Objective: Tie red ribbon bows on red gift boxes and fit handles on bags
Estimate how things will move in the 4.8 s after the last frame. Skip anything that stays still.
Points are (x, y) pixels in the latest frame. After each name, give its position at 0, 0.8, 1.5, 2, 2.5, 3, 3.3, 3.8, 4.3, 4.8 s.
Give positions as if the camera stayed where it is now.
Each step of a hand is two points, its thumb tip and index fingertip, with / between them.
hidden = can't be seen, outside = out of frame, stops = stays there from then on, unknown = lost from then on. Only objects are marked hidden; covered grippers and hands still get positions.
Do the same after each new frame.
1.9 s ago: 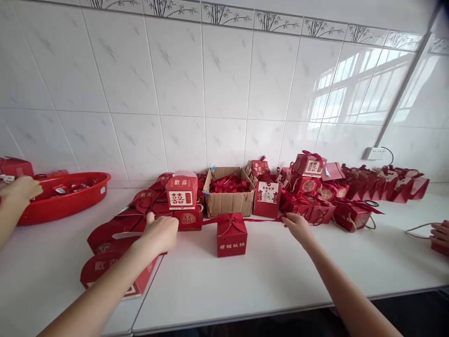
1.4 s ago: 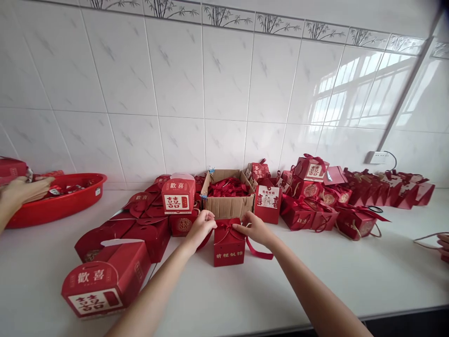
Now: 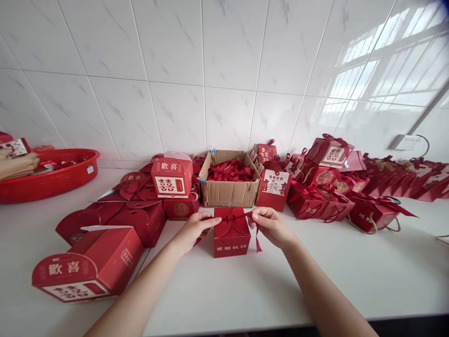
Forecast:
red gift box with gold lettering: (232, 234) (239, 238) (241, 240) (240, 239) stops
red satin ribbon: (232, 218) (238, 219) (241, 219) (239, 220) (240, 208) (234, 215) (238, 223) (239, 215) (237, 215) (242, 220)
left hand: (223, 219)/(218, 223) (231, 222)/(225, 228) (233, 225)/(221, 232) (231, 222)/(216, 236) (240, 191)/(247, 197) (235, 218)/(237, 218) (237, 223)/(240, 219) (236, 221)/(243, 206) (234, 218)/(238, 209) (235, 219)/(239, 211)
right hand: (252, 214)/(253, 223) (245, 216)/(241, 217) (245, 216)/(248, 213) (242, 215)/(240, 218) (237, 219)/(241, 231) (241, 213)/(245, 214) (241, 215)/(242, 218) (241, 222)/(234, 220) (241, 220)/(237, 222) (242, 221)/(243, 221)

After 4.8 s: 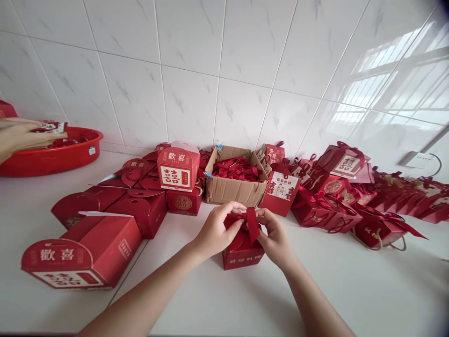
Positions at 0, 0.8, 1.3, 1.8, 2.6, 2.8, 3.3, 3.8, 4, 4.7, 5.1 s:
red gift box with gold lettering: (243, 243) (239, 252) (240, 252) (239, 251) (239, 259) (239, 259) (240, 259) (242, 259) (243, 258) (245, 258) (244, 254)
red satin ribbon: (249, 222) (239, 230) (243, 228) (243, 224) (247, 242) (247, 244) (247, 244) stops
left hand: (241, 220)/(246, 212) (246, 225)/(242, 216) (235, 207)/(233, 205) (245, 230)/(243, 231) (237, 229)/(244, 232) (237, 230)/(244, 234) (238, 230)/(244, 234) (240, 231)/(242, 226) (241, 230)/(245, 220) (240, 228)/(246, 222) (241, 225)/(245, 222)
right hand: (249, 223)/(250, 222) (246, 227)/(247, 228) (249, 227)/(251, 228) (249, 223)/(245, 221) (257, 228)/(257, 233) (258, 241)/(260, 240) (260, 235)/(257, 230) (257, 234)/(248, 233) (259, 233)/(246, 232) (261, 233)/(244, 244) (259, 233)/(243, 245)

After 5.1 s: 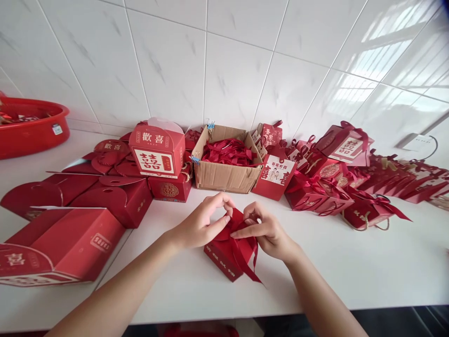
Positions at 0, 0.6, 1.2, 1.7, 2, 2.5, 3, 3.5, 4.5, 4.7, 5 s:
red satin ribbon: (236, 233) (234, 233) (238, 227) (233, 225) (233, 226) (233, 226) (233, 222) (237, 225) stops
left hand: (229, 216)/(233, 213) (224, 218)/(226, 220) (222, 219)/(225, 214) (227, 227)/(224, 228) (229, 219)/(226, 227) (236, 218)/(227, 222) (240, 231)/(235, 220) (233, 217)/(218, 220) (233, 222)/(232, 226) (231, 223)/(235, 227) (232, 223)/(235, 229)
right hand: (248, 224)/(230, 238) (250, 227)/(231, 239) (253, 223)/(244, 218) (249, 228)/(233, 221) (252, 229)/(231, 234) (249, 232)/(229, 239) (245, 232)/(240, 222) (245, 226)/(246, 229) (244, 225)/(240, 228) stops

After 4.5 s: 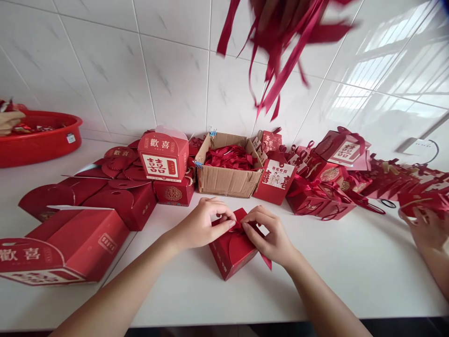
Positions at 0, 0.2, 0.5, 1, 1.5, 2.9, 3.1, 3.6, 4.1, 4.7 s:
left hand: (235, 222)/(234, 227) (233, 223)/(236, 227) (234, 224)/(236, 230) (233, 228)/(236, 231) (238, 231)/(236, 229) (231, 236)/(231, 242) (236, 235)/(232, 239) (238, 220)/(237, 210) (239, 233)/(230, 223) (239, 235)/(232, 221)
right hand: (246, 225)/(242, 228) (246, 229)/(241, 228) (245, 231)/(240, 231) (246, 230)/(244, 235) (245, 231)/(238, 226) (246, 229)/(242, 233) (253, 231)/(245, 227) (256, 228)/(250, 222) (250, 231)/(249, 232) (250, 228)/(249, 230)

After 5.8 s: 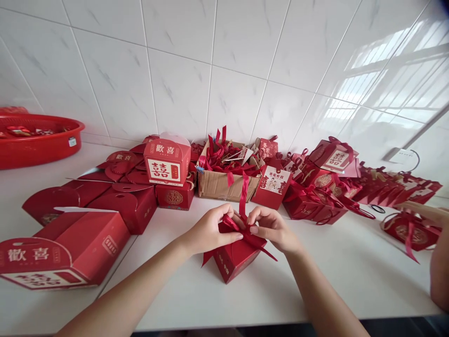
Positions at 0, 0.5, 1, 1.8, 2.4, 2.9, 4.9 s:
red gift box with gold lettering: (236, 250) (235, 250) (236, 250) (236, 251) (236, 252) (236, 251) (340, 187)
red satin ribbon: (244, 229) (243, 227) (242, 227) (244, 232) (239, 228) (238, 229) (345, 175)
left hand: (243, 235)/(231, 226) (245, 233)/(233, 226) (252, 235)/(235, 227) (245, 237)/(233, 230) (241, 214)/(230, 228) (239, 220)/(229, 220) (236, 211)/(233, 223)
right hand: (250, 231)/(251, 227) (254, 226)/(255, 227) (255, 222)/(255, 225) (262, 216)/(270, 220) (245, 229)/(245, 231) (239, 234)/(239, 238) (326, 189)/(352, 186)

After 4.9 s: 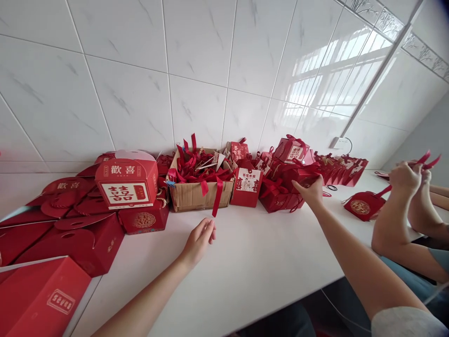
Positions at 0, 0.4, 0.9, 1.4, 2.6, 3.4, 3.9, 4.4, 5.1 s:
red gift box with gold lettering: (302, 178) (301, 178) (299, 180) (299, 180) (310, 158) stops
red satin ribbon: (304, 168) (304, 168) (302, 168) (302, 168) (315, 146) stops
red gift box with white double-happiness label: (128, 181) (128, 181) (128, 181) (128, 181) (128, 181) (128, 181) (129, 179) (155, 202) (192, 234)
red hexagonal gift box with bow: (281, 196) (281, 196) (281, 195) (280, 195) (295, 188) stops
red satin ribbon: (218, 194) (218, 194) (218, 194) (218, 194) (218, 194) (218, 194) (218, 194) (218, 194) (287, 176)
left hand: (215, 221)/(214, 233) (217, 222)/(213, 235) (216, 224)/(210, 237) (217, 226)/(212, 238) (222, 230)/(217, 243) (207, 229)/(206, 232) (151, 186)/(98, 169) unknown
right hand: (292, 181)/(310, 175) (293, 179)/(312, 174) (273, 202)/(283, 202) (265, 202)/(286, 196) (299, 167)/(326, 159) (223, 214)/(229, 196) (237, 208)/(250, 189) (241, 204)/(242, 191) (291, 176)/(289, 166)

